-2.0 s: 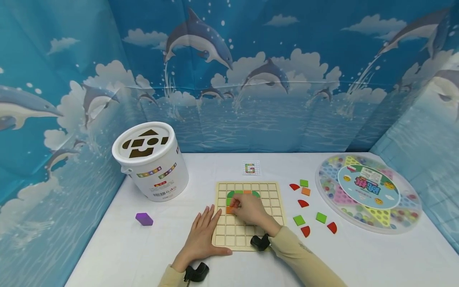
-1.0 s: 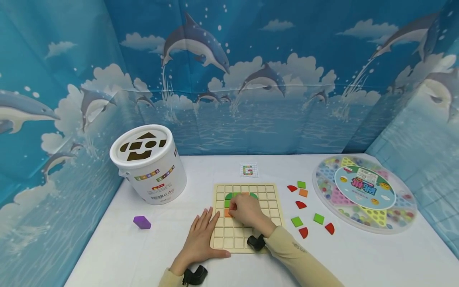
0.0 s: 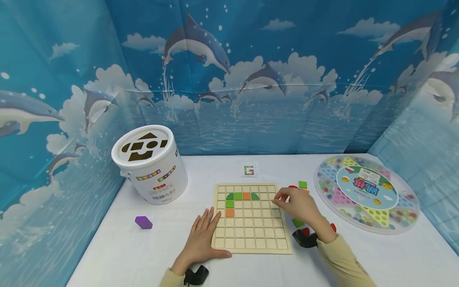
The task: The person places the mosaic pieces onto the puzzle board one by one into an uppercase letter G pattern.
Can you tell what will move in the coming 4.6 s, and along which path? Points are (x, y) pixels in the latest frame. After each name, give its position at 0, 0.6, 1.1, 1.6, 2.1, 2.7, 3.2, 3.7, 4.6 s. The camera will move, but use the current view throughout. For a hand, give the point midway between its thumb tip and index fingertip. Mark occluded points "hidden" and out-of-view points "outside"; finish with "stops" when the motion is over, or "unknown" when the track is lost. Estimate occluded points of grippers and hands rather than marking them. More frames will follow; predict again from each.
green square tile: (303, 184) (303, 184) (303, 184) (303, 183) (303, 182) (301, 184) (278, 185) (243, 210) (229, 222)
right hand: (281, 202) (310, 200) (310, 191) (307, 188) (308, 186) (308, 186) (284, 187) (252, 211) (237, 220)

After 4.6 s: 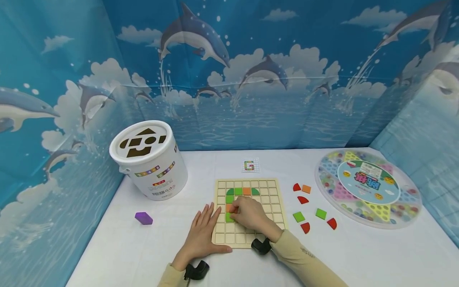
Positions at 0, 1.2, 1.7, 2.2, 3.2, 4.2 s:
red quarter-circle tile: (296, 187) (296, 187) (296, 187) (297, 186) (294, 188) (273, 197)
right hand: (238, 216) (251, 216) (292, 192) (301, 190) (300, 190) (278, 199)

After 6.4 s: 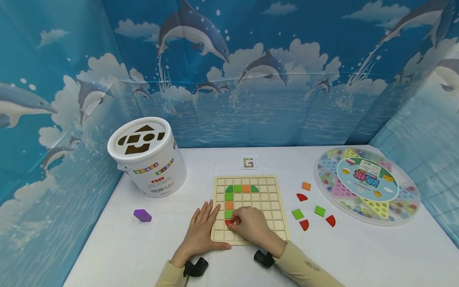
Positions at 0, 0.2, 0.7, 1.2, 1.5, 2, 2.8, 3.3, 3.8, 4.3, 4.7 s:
green square tile: (298, 214) (298, 214) (298, 214) (298, 214) (298, 215) (297, 212) (295, 212) (290, 208) (252, 222) (240, 223) (238, 224)
right hand: (237, 224) (237, 224) (247, 221) (289, 204) (303, 212) (304, 215) (303, 214) (294, 210) (260, 223) (247, 222) (246, 223)

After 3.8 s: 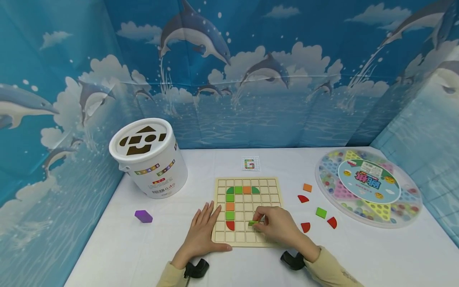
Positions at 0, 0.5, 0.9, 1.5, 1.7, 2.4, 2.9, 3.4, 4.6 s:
green square tile: (253, 223) (241, 225) stops
right hand: (261, 225) (248, 223) (247, 224) (248, 224) (249, 224) (259, 219) (299, 193) (315, 189) (315, 189)

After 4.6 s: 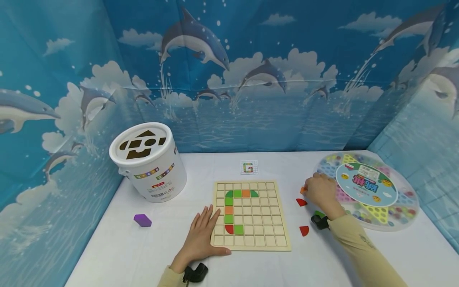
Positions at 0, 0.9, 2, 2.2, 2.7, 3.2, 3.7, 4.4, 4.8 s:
orange square tile: (303, 191) (302, 189) (256, 226) (252, 230) stops
right hand: (314, 192) (310, 191) (261, 229) (258, 232) (255, 231) (256, 228) (257, 228) (263, 234) (300, 225)

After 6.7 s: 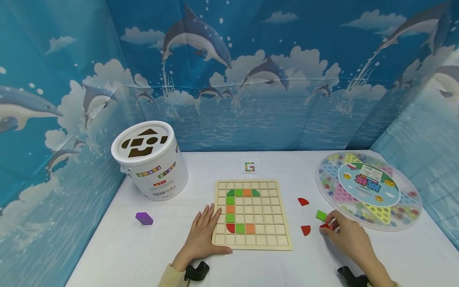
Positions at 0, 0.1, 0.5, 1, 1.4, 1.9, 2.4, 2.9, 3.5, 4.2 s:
red quarter-circle tile: (326, 226) (317, 225) (283, 227) (265, 226) (262, 227) stops
right hand: (329, 229) (323, 229) (289, 229) (272, 228) (268, 228) (265, 227) (265, 229) (265, 228) (284, 221) (325, 217)

